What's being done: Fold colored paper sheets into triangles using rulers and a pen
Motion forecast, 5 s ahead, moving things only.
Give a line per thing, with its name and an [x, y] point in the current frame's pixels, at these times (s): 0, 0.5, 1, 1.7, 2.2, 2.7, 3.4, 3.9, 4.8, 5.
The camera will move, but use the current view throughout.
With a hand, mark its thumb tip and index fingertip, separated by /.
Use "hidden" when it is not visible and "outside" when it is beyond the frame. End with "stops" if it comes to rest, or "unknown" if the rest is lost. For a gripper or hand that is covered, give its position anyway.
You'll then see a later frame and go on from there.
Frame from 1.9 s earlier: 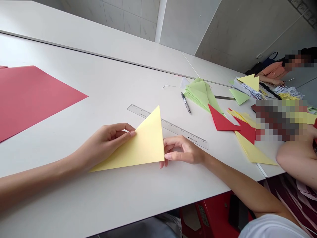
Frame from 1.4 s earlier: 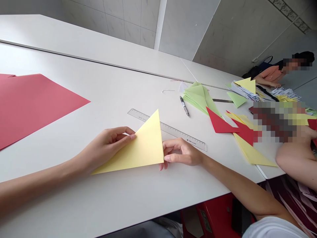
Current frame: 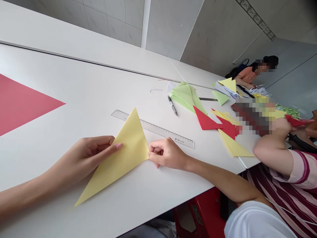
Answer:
yellow square paper sheet: [123, 152] [129, 139] [130, 139] [133, 140] [132, 141] [123, 135] [121, 136] [121, 138] [130, 137] [131, 137]
right hand: [151, 159]/[158, 162] [145, 151]/[152, 155] [144, 149]/[151, 153] [146, 157]/[143, 156] [146, 156]/[149, 164] [144, 158]/[150, 167] [144, 159]/[151, 166] [145, 161]/[151, 168] [149, 159]/[157, 164] [150, 157]/[158, 164]

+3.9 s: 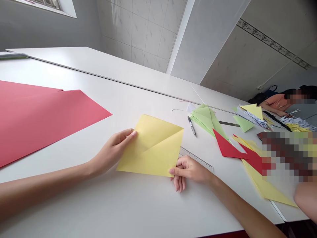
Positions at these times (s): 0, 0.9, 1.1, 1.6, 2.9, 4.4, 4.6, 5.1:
yellow square paper sheet: [152, 147] [158, 147] [159, 147] [158, 148] [157, 159] [158, 145] [159, 145] [153, 152]
left hand: [142, 135]/[138, 146] [143, 137]/[143, 148] [144, 138]/[144, 147] [145, 137]/[145, 148] [147, 147]/[139, 158] [149, 150]/[149, 139] [148, 150]/[149, 141] [149, 146]/[149, 148]
right hand: [169, 173]/[171, 182] [172, 171]/[177, 180] [173, 170]/[178, 180] [174, 173]/[181, 182] [184, 153]/[182, 134] [182, 144]/[179, 151] [182, 144]/[179, 140] [174, 153]/[176, 157]

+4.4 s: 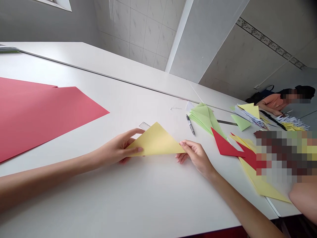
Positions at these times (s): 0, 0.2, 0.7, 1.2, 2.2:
yellow square paper sheet: [156, 143] [157, 143] [152, 151] [146, 147] [146, 149]
clear plastic ruler: [145, 126] [145, 126] [145, 126] [177, 147] [223, 166]
left hand: [147, 149]/[148, 137] [147, 148]/[147, 139] [147, 145]/[147, 147] [142, 143]/[135, 152] [136, 141]/[145, 141]
right hand: [181, 142]/[177, 149] [181, 142]/[177, 139] [173, 152]/[175, 155] [191, 172]/[186, 153] [248, 226]/[238, 199]

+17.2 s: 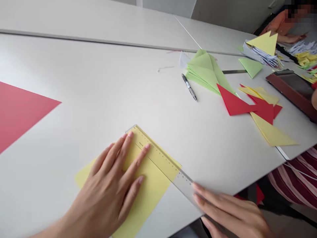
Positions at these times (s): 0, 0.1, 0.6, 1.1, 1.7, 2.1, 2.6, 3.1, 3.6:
yellow square paper sheet: [129, 178] [129, 178] [129, 178] [129, 178] [129, 178] [143, 175] [145, 180] [145, 175] [139, 178]
clear plastic ruler: [178, 178] [180, 178] [185, 174] [191, 180] [194, 132] [202, 159] stops
left hand: [140, 177]/[151, 149] [140, 177]/[152, 148] [139, 178]/[153, 149] [143, 179]/[150, 145] [132, 168]/[162, 161] [139, 166]/[134, 142] [131, 169]/[130, 151] [128, 177]/[131, 160] [132, 193]/[137, 166]
right hand: [212, 215]/[196, 203] [212, 214]/[196, 200] [212, 215]/[196, 198] [216, 206]/[203, 191] [198, 143]/[189, 132] [155, 143]/[157, 137] [154, 143]/[156, 145] [158, 146]/[137, 135] [159, 165]/[128, 162]

